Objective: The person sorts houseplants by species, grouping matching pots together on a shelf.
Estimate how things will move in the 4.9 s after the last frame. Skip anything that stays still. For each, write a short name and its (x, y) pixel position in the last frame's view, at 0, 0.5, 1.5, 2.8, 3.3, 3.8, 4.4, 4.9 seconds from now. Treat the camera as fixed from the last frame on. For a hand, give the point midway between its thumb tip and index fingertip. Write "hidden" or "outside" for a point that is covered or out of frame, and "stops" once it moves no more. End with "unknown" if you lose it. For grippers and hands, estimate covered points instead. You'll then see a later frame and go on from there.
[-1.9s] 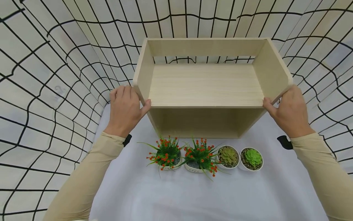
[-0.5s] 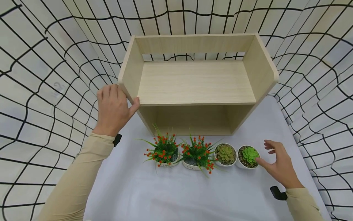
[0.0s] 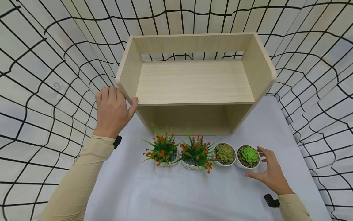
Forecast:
bright green succulent in white pot: (248, 157) (248, 157) (256, 152) (238, 100) (200, 83) (174, 77) (157, 72) (154, 69)
right hand: (244, 159) (241, 158) (248, 152) (233, 101) (194, 83) (169, 75) (151, 69) (156, 69)

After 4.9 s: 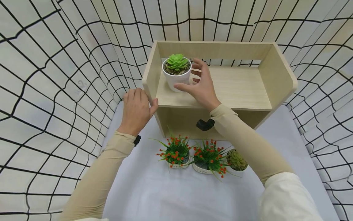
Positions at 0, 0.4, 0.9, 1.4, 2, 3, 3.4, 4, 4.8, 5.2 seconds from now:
olive green succulent in white pot: (236, 161) (236, 161) (236, 161) (236, 161) (236, 161) (237, 160) (240, 159) (246, 154) (262, 132) (269, 111)
right hand: (179, 72) (206, 84) (241, 119) (250, 142) (239, 156) (232, 159) (234, 159) (240, 155) (258, 135) (265, 113)

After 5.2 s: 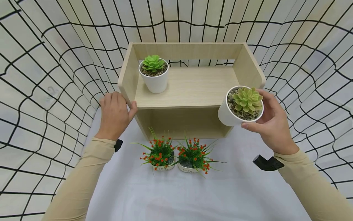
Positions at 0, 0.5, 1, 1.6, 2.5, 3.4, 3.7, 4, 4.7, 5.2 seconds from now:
olive green succulent in white pot: (242, 106) (231, 87) (222, 77) (220, 72) stops
right hand: (239, 109) (227, 87) (218, 76) (215, 70) (228, 103) (218, 145) (208, 153) (200, 158) (192, 161) (191, 160)

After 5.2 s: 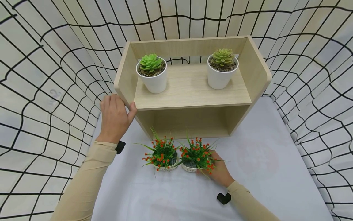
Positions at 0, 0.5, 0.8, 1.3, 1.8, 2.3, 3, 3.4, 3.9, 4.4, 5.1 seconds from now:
orange-flowered plant in oval white pot: (196, 158) (202, 150) (206, 140) (207, 126) (207, 119) (209, 117) stops
right hand: (194, 160) (199, 151) (203, 141) (205, 130) (202, 123) (205, 118) (212, 121) (206, 132) (178, 153) (167, 159) (164, 158)

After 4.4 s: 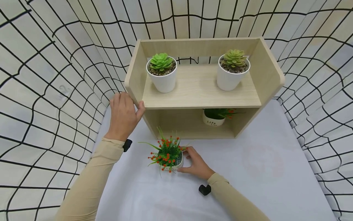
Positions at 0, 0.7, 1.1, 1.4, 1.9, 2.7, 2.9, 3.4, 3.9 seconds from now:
orange-flowered plant in oval white pot: (169, 157) (169, 156) (174, 153) (178, 145) (180, 131) (175, 124) (174, 122) (171, 121) (171, 120)
right hand: (172, 158) (169, 158) (174, 155) (178, 147) (180, 133) (175, 123) (174, 121) (171, 117) unknown

